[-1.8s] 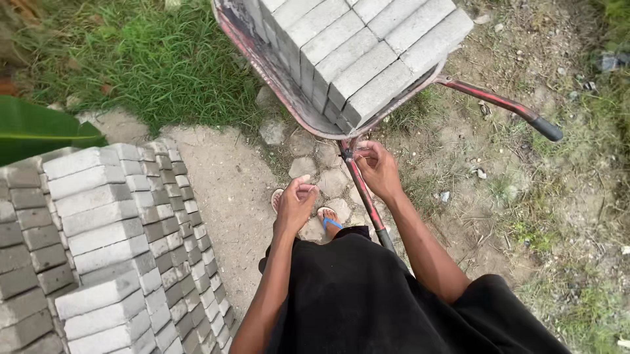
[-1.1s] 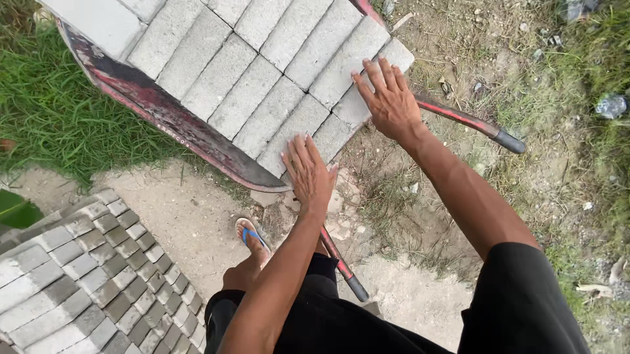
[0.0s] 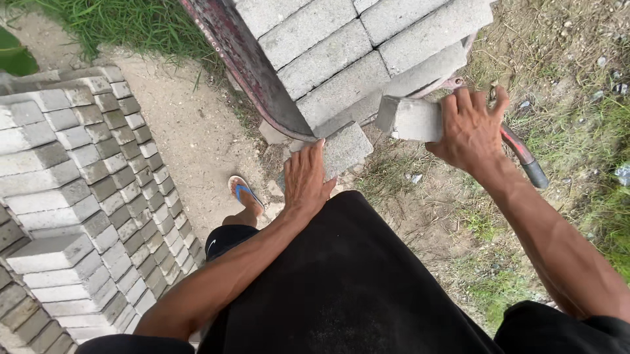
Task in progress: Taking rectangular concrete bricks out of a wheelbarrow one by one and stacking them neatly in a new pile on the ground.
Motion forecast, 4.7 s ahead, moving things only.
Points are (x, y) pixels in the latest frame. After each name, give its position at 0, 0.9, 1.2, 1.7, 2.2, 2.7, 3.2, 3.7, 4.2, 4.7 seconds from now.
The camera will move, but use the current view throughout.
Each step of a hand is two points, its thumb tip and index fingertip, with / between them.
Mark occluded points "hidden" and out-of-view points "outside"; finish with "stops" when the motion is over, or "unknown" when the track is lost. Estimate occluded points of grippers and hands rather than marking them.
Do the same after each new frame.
gray concrete brick: (333, 155) (34, 267) (17, 269) (25, 240) (0, 245) stops
light gray concrete brick: (431, 118) (23, 235) outside outside outside outside outside stops
gray concrete brick: (346, 116) (346, 116) (346, 116) (346, 116) (346, 116) (346, 116) (346, 116) (346, 116) (346, 116) (299, 115)
light gray concrete brick: (425, 73) (425, 73) (425, 73) (425, 73) (425, 73) (425, 73) (425, 73) (425, 73) (425, 73) (357, 79)
left hand: (335, 181)/(321, 139) (36, 273)/(32, 292) (10, 274)/(18, 295) (12, 236)/(14, 262) outside outside (4, 207)/(21, 200) (112, 171)/(109, 150) (278, 145)/(276, 127) (288, 125)/(270, 140)
right hand: (437, 143)/(448, 109) (9, 258)/outside outside outside outside outside outside (146, 154)/(149, 137) (342, 122)/(339, 101) (387, 70)/(402, 52)

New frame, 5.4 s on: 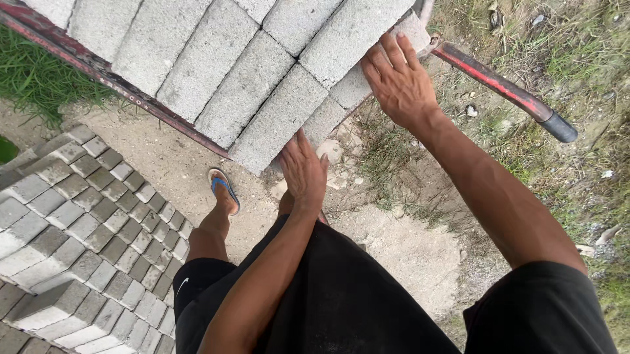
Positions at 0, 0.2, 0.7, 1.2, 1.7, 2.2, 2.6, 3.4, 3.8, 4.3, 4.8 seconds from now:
gray concrete brick: (317, 126) (319, 128) (303, 188) (126, 259) (4, 338) (24, 299) (45, 297) stops
light gray concrete brick: (379, 61) (384, 64) (383, 125) (176, 238) outside outside outside (28, 280) stops
gray concrete brick: hidden hidden hidden hidden hidden hidden hidden hidden hidden (279, 132) (292, 115)
left hand: (330, 158)/(300, 130) (310, 143)/(305, 136) (307, 219)/(280, 180) (136, 304)/(92, 297) outside (2, 307)/(14, 329) outside/(21, 337) outside (98, 273)/(78, 251) (293, 170)/(254, 133) (286, 137)/(265, 109)
right hand: (383, 90)/(360, 60) (377, 87)/(362, 63) (406, 147)/(379, 114) (180, 283)/(166, 242) outside outside outside outside (139, 256)/(131, 242) (362, 120)/(348, 78) (383, 40)/(345, 12)

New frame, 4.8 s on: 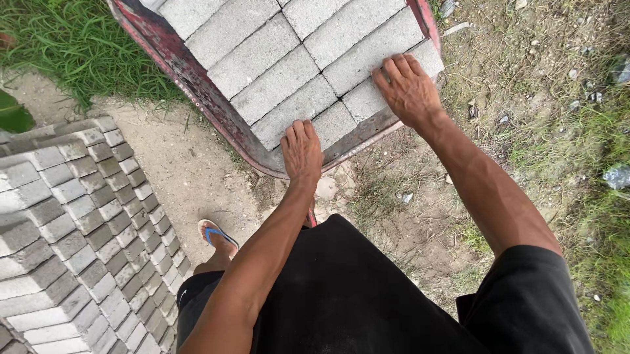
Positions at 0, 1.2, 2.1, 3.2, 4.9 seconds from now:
gray concrete brick: (323, 131) outside outside stops
light gray concrete brick: (392, 82) outside outside outside outside
left hand: (313, 148)/(305, 122) outside outside (173, 184)/(163, 160) (335, 153)/(295, 162)
right hand: (397, 95)/(375, 71) outside outside (208, 184)/(208, 164) unknown

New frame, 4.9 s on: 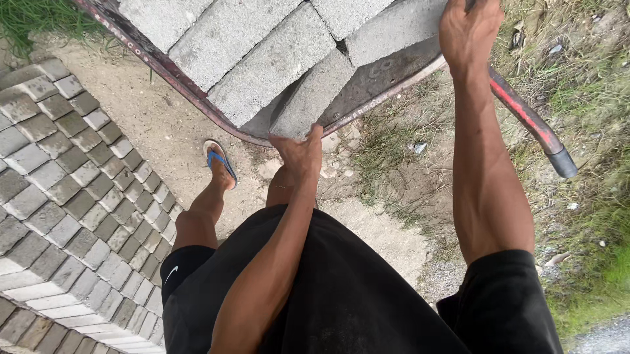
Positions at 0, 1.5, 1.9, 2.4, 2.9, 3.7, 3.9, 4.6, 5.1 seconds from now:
gray concrete brick: (311, 96) (98, 290) outside outside outside outside stops
light gray concrete brick: hidden (114, 287) outside outside outside outside outside stops
left hand: (315, 126)/(264, 136) (121, 308)/(97, 309) outside outside outside outside outside outside/(114, 335) (184, 315)/(177, 286)

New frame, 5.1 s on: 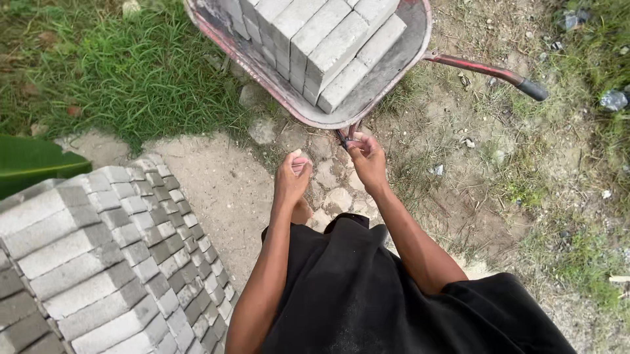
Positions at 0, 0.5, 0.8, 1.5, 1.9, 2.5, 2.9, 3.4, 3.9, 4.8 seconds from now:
light gray concrete brick: (342, 86) (342, 86) hidden hidden hidden (314, 124) (204, 279) outside outside outside
light gray concrete brick: (381, 41) (381, 41) (382, 44) (384, 50) (387, 48) (354, 72) (227, 226) outside outside outside
left hand: (309, 163)/(297, 153) (345, 96)/(323, 106) (340, 98)/(339, 113) (358, 95)/(342, 88) (353, 111)/(346, 109) (326, 138)/(299, 132) (230, 282)/(206, 301) outside outside outside
right hand: (349, 146)/(354, 134) (398, 47)/(401, 34) (403, 42)/(407, 31) (398, 49)/(393, 33) (389, 56)/(399, 56) (370, 89)/(372, 62) (230, 242)/(228, 210) outside outside outside

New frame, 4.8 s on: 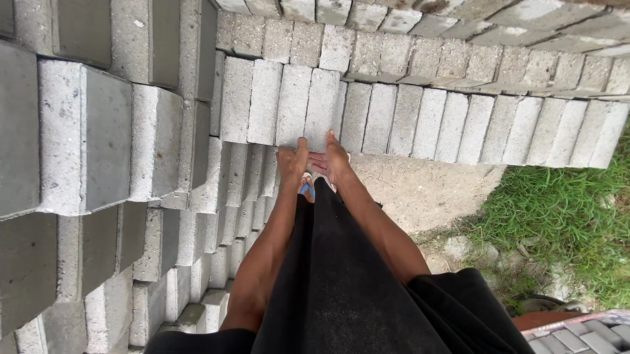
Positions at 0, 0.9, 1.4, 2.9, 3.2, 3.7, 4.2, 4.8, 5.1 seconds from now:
gray concrete brick: hidden hidden hidden outside outside outside (460, 233) (367, 106) (361, 104)
light gray concrete brick: hidden hidden hidden outside outside outside (511, 273) (455, 153) (419, 121)
left hand: (306, 140)/(290, 151) (500, 353)/(500, 332) outside outside outside outside/(560, 349) (460, 258)/(436, 241) (373, 119)/(345, 97) (361, 124)/(322, 131)
right hand: (334, 130)/(333, 138) outside outside outside outside outside (504, 281)/(521, 273) (444, 158)/(461, 152) (412, 125)/(432, 124)

